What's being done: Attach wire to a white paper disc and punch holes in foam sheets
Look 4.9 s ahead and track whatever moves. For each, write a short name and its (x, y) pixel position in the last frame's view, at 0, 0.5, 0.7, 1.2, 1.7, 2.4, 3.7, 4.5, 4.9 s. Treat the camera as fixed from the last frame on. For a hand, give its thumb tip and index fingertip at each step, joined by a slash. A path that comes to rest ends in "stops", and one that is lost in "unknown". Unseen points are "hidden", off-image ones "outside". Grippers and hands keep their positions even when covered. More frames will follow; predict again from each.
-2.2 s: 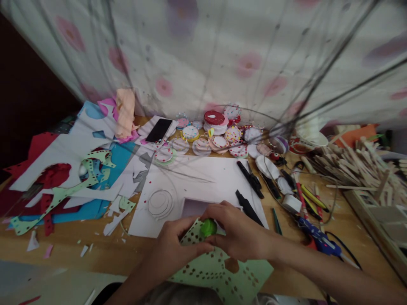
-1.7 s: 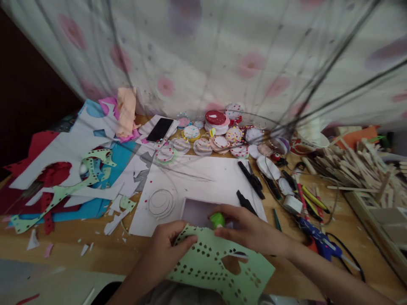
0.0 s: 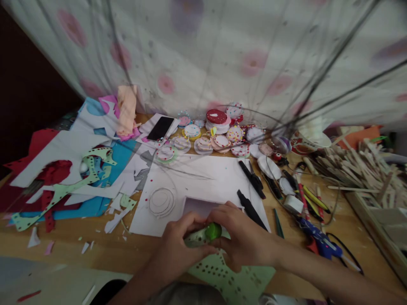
light green perforated foam sheet with heart cutout: (218, 270) (218, 262) (217, 264) (216, 262) (224, 274) (212, 253) (211, 258) (212, 268) (210, 262)
small green craft punch: (213, 231) (218, 223) (219, 222) (225, 213) (257, 253) (216, 220) (215, 229) (213, 228) (216, 224)
left hand: (215, 249)/(211, 226) (199, 233)/(198, 237) (196, 233)/(193, 244) (193, 240)/(187, 249) (202, 258)/(195, 246) (197, 231)/(198, 236) (197, 233)/(199, 239) (219, 245)/(219, 215) (203, 233)/(205, 228)
right hand: (216, 241)/(212, 235) (218, 239)/(213, 225) (218, 232)/(214, 223) (226, 232)/(221, 223) (260, 269)/(242, 247) (219, 237)/(217, 224) (216, 244)/(214, 232) (218, 238)/(213, 233) (216, 237)/(214, 226)

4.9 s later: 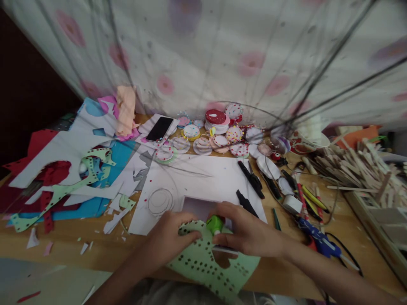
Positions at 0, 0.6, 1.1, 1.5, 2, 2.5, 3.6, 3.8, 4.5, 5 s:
light green perforated foam sheet with heart cutout: (209, 263) (205, 266) (205, 254) (202, 260) (200, 257) (199, 258) (204, 260) (205, 260) (216, 258) (211, 255)
small green craft punch: (215, 225) (218, 225) (223, 208) (237, 216) (235, 216) (230, 216) (237, 229) (238, 226) (237, 228) (237, 232)
left hand: (201, 233)/(204, 228) (195, 232)/(197, 235) (190, 227)/(190, 227) (183, 226)/(181, 222) (183, 225)/(182, 223) (180, 230)/(179, 227) (187, 229)/(186, 228) (184, 228)/(183, 221) (209, 231)/(206, 237) (206, 228)/(207, 229)
right hand: (215, 237)/(213, 226) (221, 242)/(211, 223) (223, 221)/(219, 214) (227, 223)/(226, 220) (235, 222)/(217, 216) (224, 215)/(212, 218) (218, 234)/(219, 236) (218, 232)/(230, 242) (219, 238)/(216, 226) (216, 231)/(216, 232)

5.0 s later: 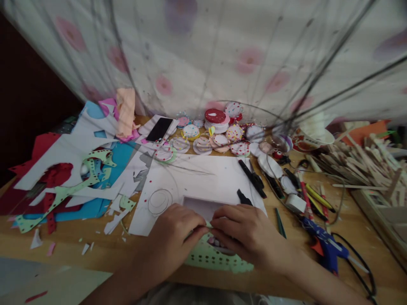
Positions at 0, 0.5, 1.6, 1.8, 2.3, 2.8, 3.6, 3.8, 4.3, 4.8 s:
small green craft punch: (236, 232) (237, 236) (239, 231) (239, 230) (241, 214) (221, 214) (215, 224) (214, 225) (215, 226) (216, 221)
left hand: (205, 228)/(205, 230) (206, 227)/(204, 239) (210, 230)/(210, 227) (207, 227)/(204, 233) (198, 227)/(199, 234) (205, 225)/(205, 234) (205, 222)/(210, 231) (205, 222)/(209, 230) (206, 225)/(207, 233) (221, 243)/(214, 213)
right hand: (214, 232)/(214, 232) (217, 232)/(222, 240) (221, 231)/(227, 242) (221, 230)/(227, 243) (228, 210)/(225, 218) (225, 232)/(215, 213) (221, 242)/(210, 223) (219, 243)/(208, 223) (215, 249)/(210, 225) (219, 236)/(207, 220)

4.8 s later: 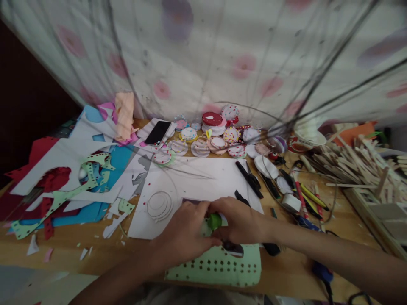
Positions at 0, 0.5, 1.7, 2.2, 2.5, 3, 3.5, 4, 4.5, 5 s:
light green perforated foam sheet with heart cutout: (213, 263) (214, 258) (193, 261) (204, 251) (191, 238) (190, 246) (192, 253) (206, 248) (205, 241) (209, 245)
small green craft punch: (214, 222) (214, 223) (218, 218) (228, 209) (229, 214) (226, 215) (229, 219) (223, 221) (223, 210) (216, 214)
left hand: (220, 243)/(213, 214) (209, 238)/(208, 223) (186, 224)/(189, 215) (181, 219)/(183, 217) (179, 212)/(185, 212) (182, 218)/(189, 217) (181, 214)/(184, 213) (195, 217)/(200, 205) (203, 214)/(205, 220) (206, 215)/(208, 221)
right hand: (218, 236)/(206, 221) (214, 243)/(209, 225) (216, 236)/(219, 216) (222, 226)/(231, 210) (228, 231)/(227, 215) (224, 234)/(218, 212) (230, 239)/(223, 221) (226, 240)/(217, 220) (223, 227)/(222, 213) (219, 229)/(218, 217)

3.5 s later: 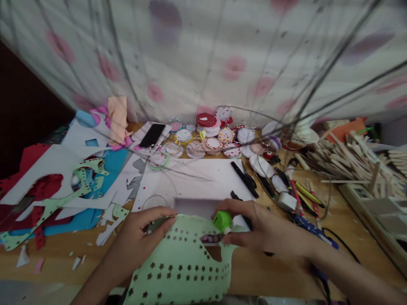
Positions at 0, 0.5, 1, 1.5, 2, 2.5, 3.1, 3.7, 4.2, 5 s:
light green perforated foam sheet with heart cutout: (184, 258) (199, 252) (199, 245) (203, 249) (199, 255) (201, 251) (200, 258) (196, 265) (195, 257) (201, 259)
small green craft punch: (222, 221) (216, 223) (216, 212) (210, 216) (209, 219) (210, 222) stops
left hand: (173, 218)/(178, 217) (188, 220)/(193, 207) (197, 217)/(199, 222) (199, 218)/(202, 224) (199, 217)/(201, 223) (200, 218)/(200, 226) (216, 247)/(214, 211) (214, 242)/(213, 214) unknown
right hand: (223, 242)/(216, 223) (219, 243)/(210, 223) (217, 230)/(215, 215) (213, 232)/(211, 219) (209, 235)/(208, 223) (208, 239)/(207, 226) (209, 236)/(202, 225) (211, 235)/(201, 224) (209, 246)/(208, 229) (205, 238)/(205, 227)

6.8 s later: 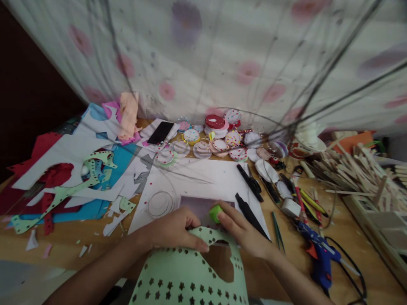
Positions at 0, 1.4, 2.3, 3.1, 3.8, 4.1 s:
light green perforated foam sheet with heart cutout: (189, 273) (192, 226) (195, 229) (240, 248) (203, 247) (208, 254)
small green craft punch: (216, 213) (256, 184) (237, 222) (286, 248) (266, 207) (224, 214)
shallow white box: (201, 209) (201, 209) (201, 209) (207, 197) (203, 199) (203, 199)
left hand: (208, 250)/(200, 249) (189, 201)/(196, 202) (179, 204)/(185, 208) (189, 219)/(199, 215) (194, 218)/(192, 230) (197, 224)/(202, 225)
right hand: (216, 213)/(216, 221) (257, 187)/(256, 180) (238, 205)/(221, 210) (264, 240)/(261, 239) (258, 215)/(257, 199) (224, 228)/(219, 210)

